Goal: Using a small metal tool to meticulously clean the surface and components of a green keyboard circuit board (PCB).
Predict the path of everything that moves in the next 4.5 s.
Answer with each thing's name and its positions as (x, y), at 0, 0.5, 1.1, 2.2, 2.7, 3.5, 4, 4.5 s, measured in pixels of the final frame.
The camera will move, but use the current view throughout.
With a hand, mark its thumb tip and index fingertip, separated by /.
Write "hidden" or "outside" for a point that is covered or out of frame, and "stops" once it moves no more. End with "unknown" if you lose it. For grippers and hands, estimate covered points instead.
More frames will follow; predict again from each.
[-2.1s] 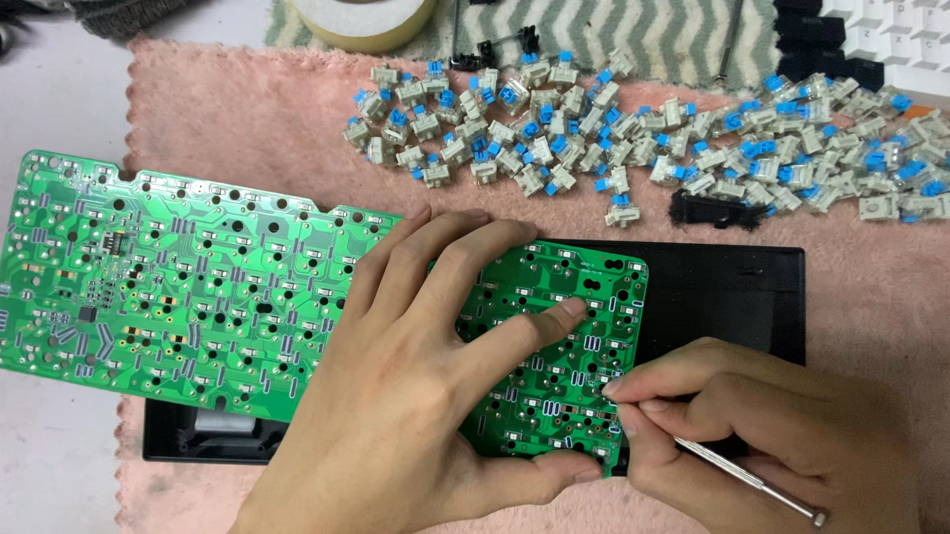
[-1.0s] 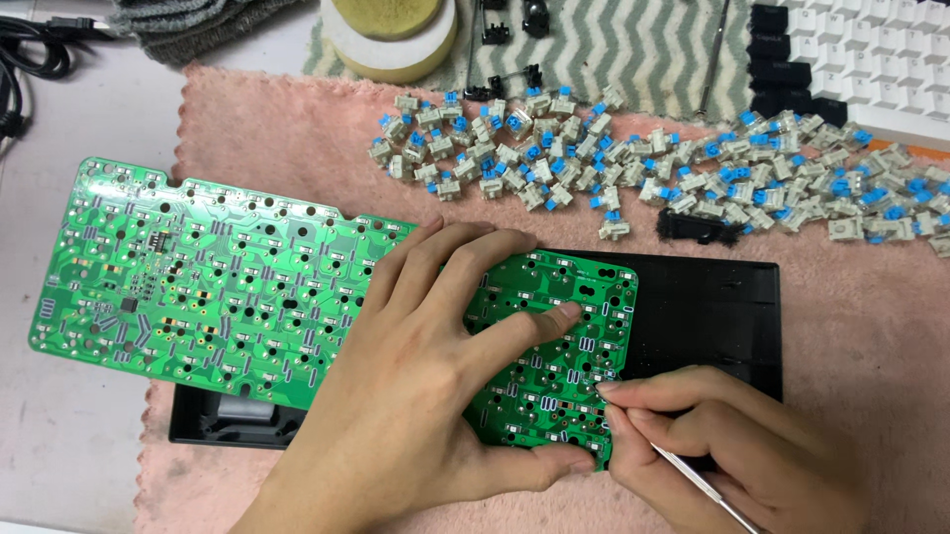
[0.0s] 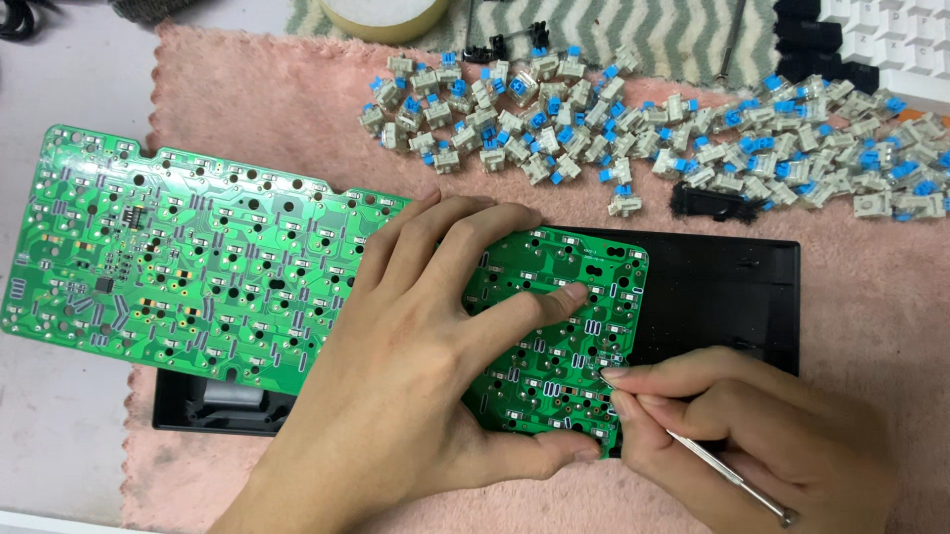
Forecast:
right hand: (621, 414)/(639, 450) (620, 413)/(633, 433) (621, 414)/(632, 425) (626, 413)/(665, 462) (622, 420)/(659, 454) (622, 418)/(649, 448) (624, 415)/(662, 456) (623, 420)/(671, 465)

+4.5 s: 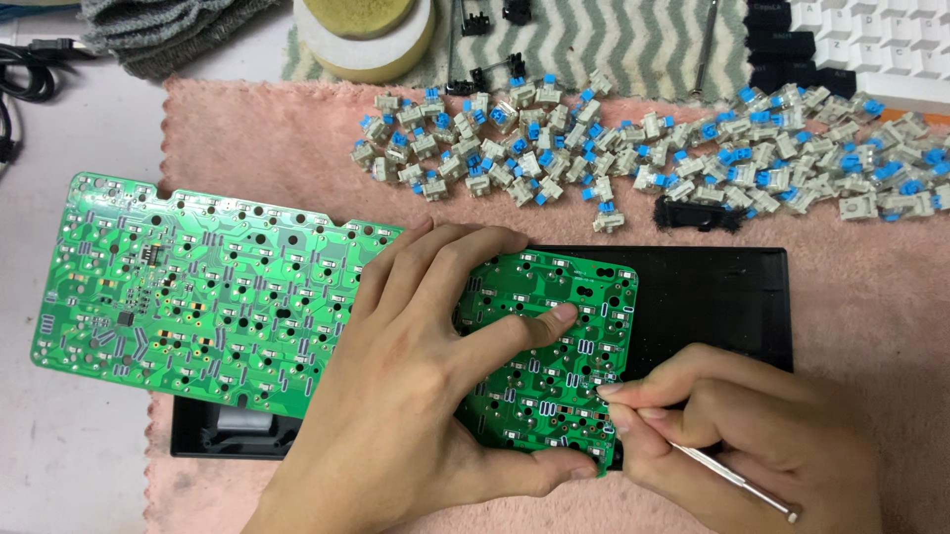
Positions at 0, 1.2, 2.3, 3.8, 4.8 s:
small silver precision screwdriver: (698, 455) (697, 459) (694, 448) (699, 457) (754, 450)
right hand: (617, 430)/(665, 472) (606, 428)/(645, 468) (617, 433)/(673, 461) (624, 438)/(676, 481) (670, 427)/(696, 413)

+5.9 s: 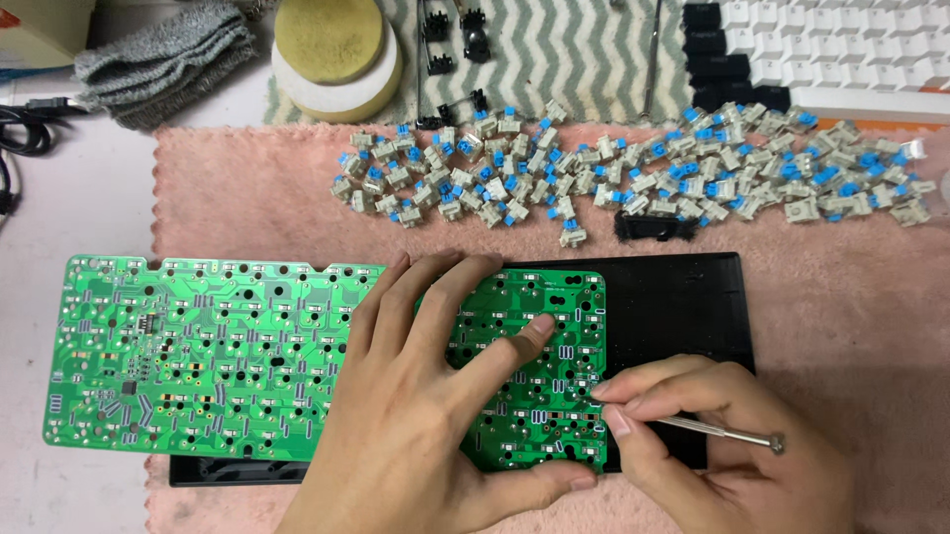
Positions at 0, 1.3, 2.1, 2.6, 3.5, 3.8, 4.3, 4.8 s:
small silver precision screwdriver: (684, 423) (686, 427) (684, 426) (683, 426) (804, 386) (776, 271) (683, 240) (704, 260)
small black fuzzy cleaning pad: (655, 228) (655, 228) (655, 228) (655, 228) (655, 228) (655, 228) (653, 219) (651, 256)
left hand: (599, 477)/(545, 330) (602, 471)/(546, 329) (601, 476)/(550, 331) (602, 479)/(549, 334) (591, 498)/(551, 323) (585, 499)/(556, 325) (599, 491)/(561, 324) (588, 478)/(555, 320)
right hand: (611, 416)/(624, 419) (611, 415)/(635, 420) (611, 415)/(637, 422) (611, 406)/(633, 428) (851, 338)/(720, 387) (766, 248)/(720, 212) (686, 244)/(669, 206) (677, 271)/(681, 251)

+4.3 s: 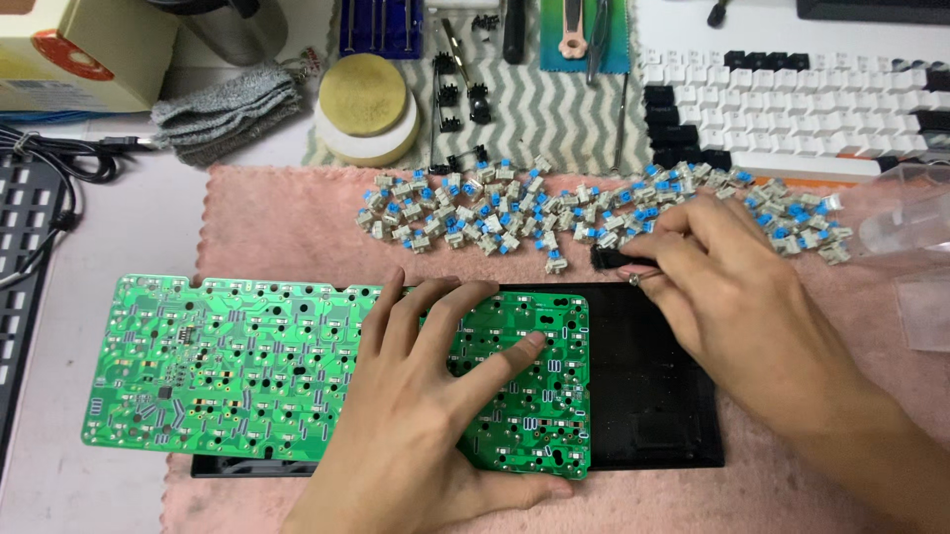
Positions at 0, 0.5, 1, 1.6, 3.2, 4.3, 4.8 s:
green keyboard circuit board: (343, 372) (338, 371) (334, 370) (334, 370) (342, 383) (326, 384) (321, 387)
small silver precision screwdriver: (641, 276) (657, 292) (633, 363) (600, 461) (668, 391) (675, 439) (654, 456)
small black fuzzy cleaning pad: (617, 258) (615, 288) hidden hidden (630, 267) stops
left hand: (574, 490)/(541, 343) (564, 481)/(536, 340) (555, 480)/(534, 341) (559, 477)/(532, 341) (585, 515)/(583, 515) (575, 447)/(519, 408) (567, 445)/(519, 411)
right hand: (644, 279)/(629, 248) (636, 301)/(638, 284) (567, 428)/(542, 399) (580, 439)/(565, 419) (615, 397)/(618, 398) (611, 423)/(628, 425) (599, 441)/(624, 445)

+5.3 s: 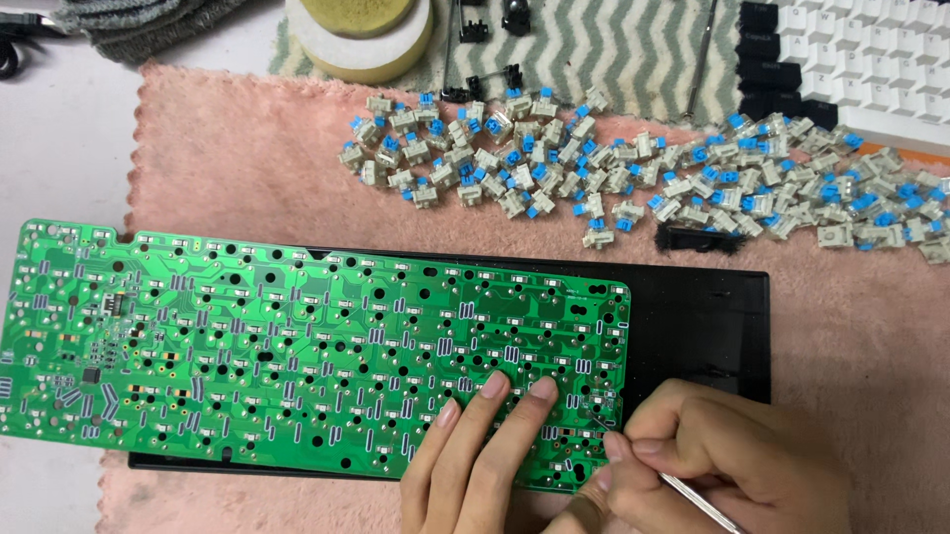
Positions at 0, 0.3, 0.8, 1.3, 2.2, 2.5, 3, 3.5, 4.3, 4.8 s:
green keyboard circuit board: (313, 357) (313, 358) (316, 355) (318, 354) (324, 356) (331, 357) stops
small silver precision screwdriver: (678, 485) (687, 494) (688, 497) (692, 495) (698, 498) (755, 467) (730, 462) (714, 454) (717, 457) (713, 450)
left hand: (585, 452)/(546, 397) (572, 450)/(551, 397) (574, 464)/(547, 400) (597, 457)/(544, 401) (593, 455)/(545, 401) (616, 456)/(627, 470) (612, 495)/(552, 372) (624, 498)/(575, 339) (639, 492)/(577, 333) (636, 498)/(576, 336)
right hand: (592, 448)/(677, 497) (591, 451)/(681, 502) (592, 457)/(682, 510) (593, 456)/(677, 517) (596, 452)/(702, 512) (669, 432)/(746, 469) (649, 449)/(662, 442) (624, 434)/(644, 437) (623, 435)/(655, 440) (626, 427)/(668, 451)

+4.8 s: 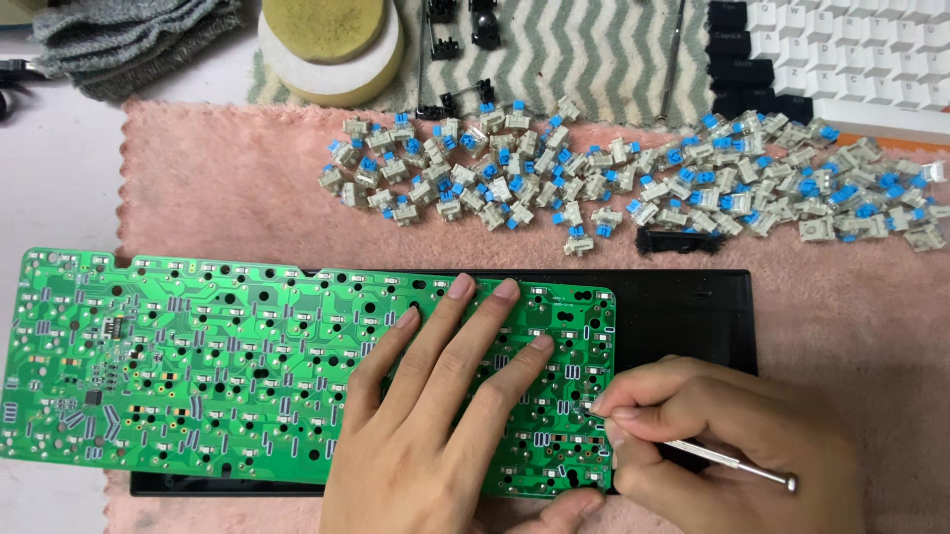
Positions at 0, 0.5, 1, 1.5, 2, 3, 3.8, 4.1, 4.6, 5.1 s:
small silver precision screwdriver: (687, 446) (687, 442) (687, 441) (689, 448) (683, 445) (682, 440) (694, 466) (686, 462) (689, 457) (739, 438)
left hand: (603, 496)/(546, 340) (597, 497)/(546, 340) (592, 496)/(544, 344) (598, 497)/(546, 344) (595, 492)/(545, 345) (603, 503)/(548, 344) (597, 494)/(544, 345) (600, 498)/(548, 346) (601, 500)/(549, 346) (618, 519)/(556, 347)
right hand: (605, 427)/(643, 449) (612, 427)/(644, 449) (610, 420)/(631, 439) (608, 425)/(634, 443) (601, 429)/(622, 435) (611, 433)/(643, 451) (600, 438)/(636, 458) (595, 437)/(632, 460) (609, 432)/(637, 450) (671, 407)/(692, 384)

